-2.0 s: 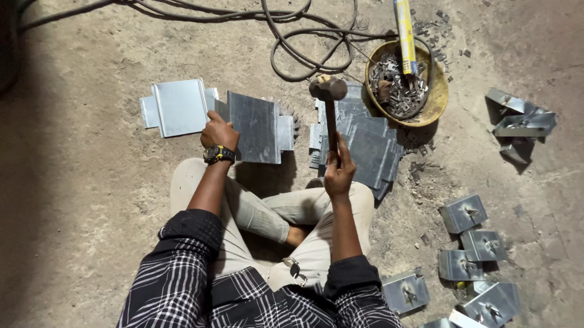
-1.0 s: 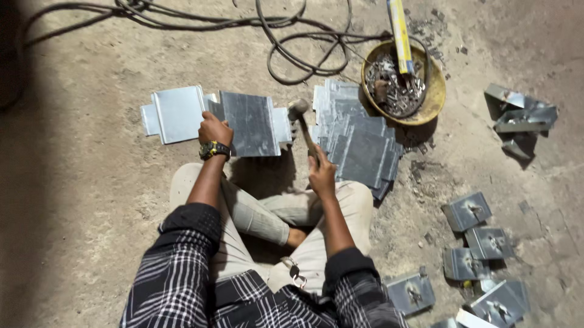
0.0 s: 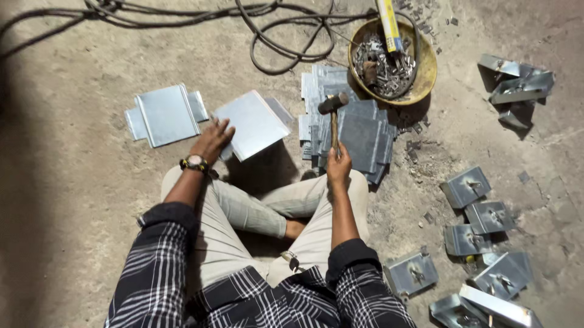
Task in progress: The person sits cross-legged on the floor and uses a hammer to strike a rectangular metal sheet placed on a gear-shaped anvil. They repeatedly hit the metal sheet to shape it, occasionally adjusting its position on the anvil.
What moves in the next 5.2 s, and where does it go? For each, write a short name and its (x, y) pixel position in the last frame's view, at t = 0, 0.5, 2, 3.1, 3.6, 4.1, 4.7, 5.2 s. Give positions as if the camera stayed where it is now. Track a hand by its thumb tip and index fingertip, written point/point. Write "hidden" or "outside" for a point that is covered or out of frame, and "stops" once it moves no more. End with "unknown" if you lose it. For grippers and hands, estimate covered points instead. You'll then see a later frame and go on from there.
hammer with wooden handle: (335, 126) (313, 133) (299, 114) (331, 109) (301, 111) (305, 125) (287, 142) (292, 146)
rectangular metal sheet with tabs: (251, 125) (249, 122) (250, 127) (247, 115) stops
left hand: (221, 140)/(233, 128) (264, 144)/(247, 105) (260, 149)/(254, 110) (266, 138)/(253, 103) stops
right hand: (331, 151)/(336, 143) (318, 157)/(322, 146) (306, 143)/(307, 123) (322, 137)/(327, 118) (306, 135)/(306, 121) (303, 144)/(306, 130) (296, 154)/(299, 143) (294, 159)/(298, 150)

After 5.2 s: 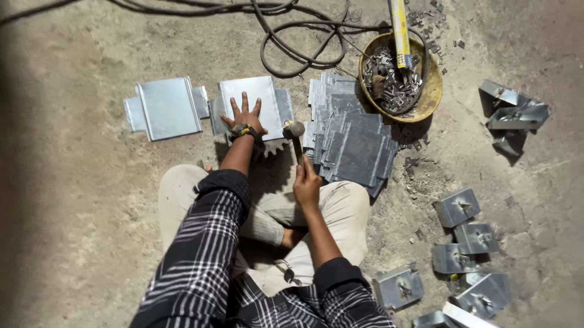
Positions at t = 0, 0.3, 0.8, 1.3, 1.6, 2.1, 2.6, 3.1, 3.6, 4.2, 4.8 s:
hammer with wooden handle: (298, 150) (305, 153) (326, 120) (308, 121) (296, 132) (293, 140) (300, 132) (302, 135) (304, 125) (295, 139) (317, 134)
rectangular metal sheet with tabs: (251, 110) (257, 125) (259, 150) (259, 149) (262, 147) (258, 147) (257, 144) (260, 149) (258, 146) (259, 142) (258, 137)
left hand: (269, 135)/(259, 98) (273, 153)/(267, 115) (241, 150)/(217, 144) (243, 150)/(214, 138) (243, 146)/(215, 135) (241, 144)/(213, 140) (240, 144)/(197, 139) (240, 144)/(191, 136) (241, 144)/(194, 137) (239, 139)/(194, 132) (239, 135)/(194, 128)
right hand: (299, 164)/(303, 155) (306, 164)/(311, 156) (324, 145)/(327, 128) (311, 143)/(313, 131) (303, 142)/(305, 128) (302, 144)/(305, 134) (306, 145)/(309, 135) (306, 148)/(308, 137) (307, 142)/(308, 130) (307, 149)/(308, 134) (320, 153)/(324, 141)

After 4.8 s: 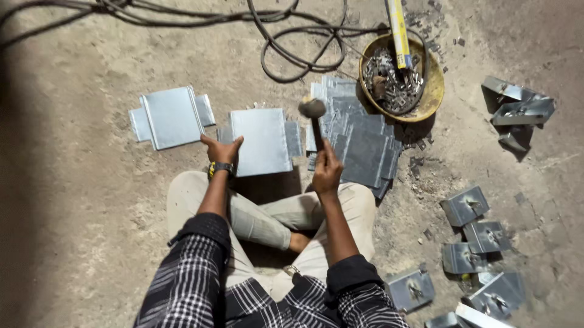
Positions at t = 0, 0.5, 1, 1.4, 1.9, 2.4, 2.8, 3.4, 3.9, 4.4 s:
hammer with wooden handle: (318, 134) (314, 130) (305, 135) (321, 133) (304, 142) (302, 145) (314, 149) (306, 143) (311, 135) (310, 139)
rectangular metal sheet with tabs: (261, 141) (261, 138) (261, 141) (263, 141) (261, 136) (260, 133) (260, 129) stops
left hand: (242, 140)/(199, 137) (242, 138)/(201, 134) (242, 136)/(202, 133) (243, 134)/(201, 131) (241, 134)/(202, 131) (241, 130)/(202, 126) stops
right hand: (322, 153)/(324, 141) (318, 156)/(319, 142) (311, 151)/(310, 139) (326, 150)/(323, 135) (308, 158)/(308, 144) (312, 159)/(311, 143) (315, 160)/(315, 147) (310, 161)/(312, 149) (315, 157)/(314, 142) (316, 161)/(315, 141)

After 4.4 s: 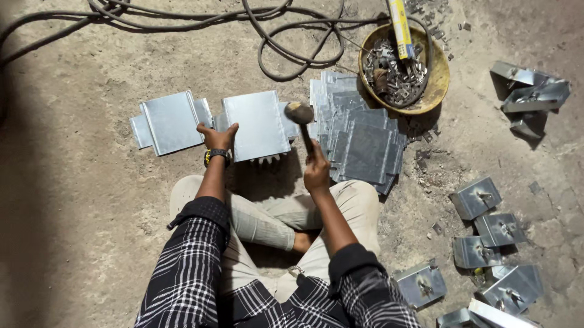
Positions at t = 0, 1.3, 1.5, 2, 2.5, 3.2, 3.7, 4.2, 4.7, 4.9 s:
hammer with wooden handle: (307, 137) (325, 138) (332, 143) (323, 144) (361, 120) (353, 109) (308, 113) (293, 145) (343, 149) (297, 146)
rectangular metal sheet with tabs: (255, 126) (240, 130) (241, 136) (253, 136) (256, 143) (253, 135) (251, 125) (252, 126) (254, 123) (250, 120)
left hand: (236, 126)/(201, 125) (290, 179)/(265, 178) (287, 162)/(281, 158) (246, 138)/(205, 132) (240, 146)/(217, 154) (236, 137)/(214, 143) (236, 133)/(212, 139) (237, 130)/(212, 132) stops
right hand: (314, 159)/(312, 138) (330, 155)/(332, 150) (335, 158)/(335, 153) (330, 157)/(330, 153) (354, 145)/(349, 136) (350, 138)/(350, 123) (316, 136)/(312, 130) (302, 152)/(305, 140) (334, 164)/(331, 152) (306, 157)/(310, 149)

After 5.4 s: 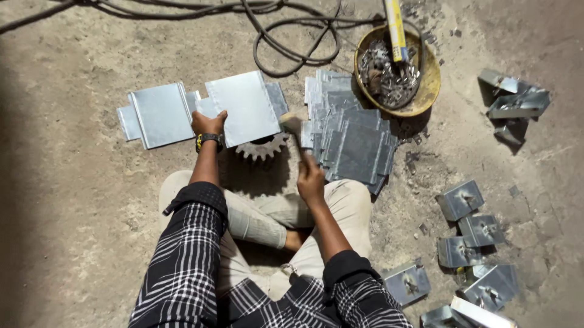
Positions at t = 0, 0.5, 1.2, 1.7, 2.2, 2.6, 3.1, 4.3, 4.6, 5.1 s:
hammer with wooden handle: (299, 146) (359, 110) (307, 116) (302, 124) (301, 113) (293, 119) (322, 119) (304, 126) (290, 130) (298, 117)
rectangular metal sheet with tabs: (243, 108) (252, 141) (253, 142) (251, 139) (252, 139) (252, 139) (253, 130) (252, 129) (251, 130) (248, 125)
left hand: (225, 111)/(200, 114) (233, 145)/(208, 144) (233, 144)/(208, 144) (231, 141)/(207, 143) (233, 141)/(209, 143) (233, 140)/(209, 142) (232, 130)/(209, 132) (230, 128)/(207, 131) (230, 128)/(209, 132) (226, 125)/(208, 127)
right hand: (302, 157)/(303, 147) (345, 136)/(350, 119) (303, 137)/(306, 122) (304, 144)/(307, 128) (302, 132)/(304, 117) (297, 139)/(300, 127) (315, 138)/(319, 124) (309, 147)/(310, 137) (301, 141)/(298, 132) (305, 137)/(305, 127)

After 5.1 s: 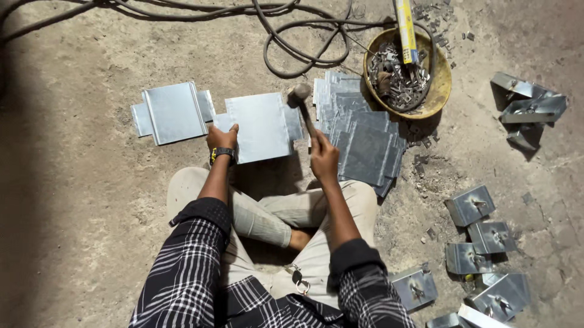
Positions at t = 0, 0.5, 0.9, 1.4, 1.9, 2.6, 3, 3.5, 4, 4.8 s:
hammer with wooden handle: (308, 119) (311, 126) (303, 139) (310, 132) (307, 131) (308, 139) (323, 142) (307, 149) (300, 143) (322, 119)
rectangular metal sheet with tabs: (258, 128) (260, 124) (258, 120) (260, 120) (256, 114) (256, 112) (256, 112) (254, 113) (255, 119) (259, 126)
left hand: (238, 126)/(220, 128) (238, 121)/(217, 125) (238, 121)/(217, 126) (236, 118)/(217, 123) (232, 114)/(212, 120) (233, 115)/(214, 121) (232, 113)/(213, 119) (232, 114)/(213, 120) (233, 119)/(214, 124) (236, 125)/(218, 130)
right hand: (314, 140)/(314, 130) (318, 146)/(320, 136) (312, 147)/(314, 139) (317, 153)/(319, 142) (314, 152)/(316, 140) (313, 161)/(314, 146) (322, 160)/(329, 144) (314, 167)/(316, 152) (310, 161)/(310, 141) (322, 148)/(328, 130)

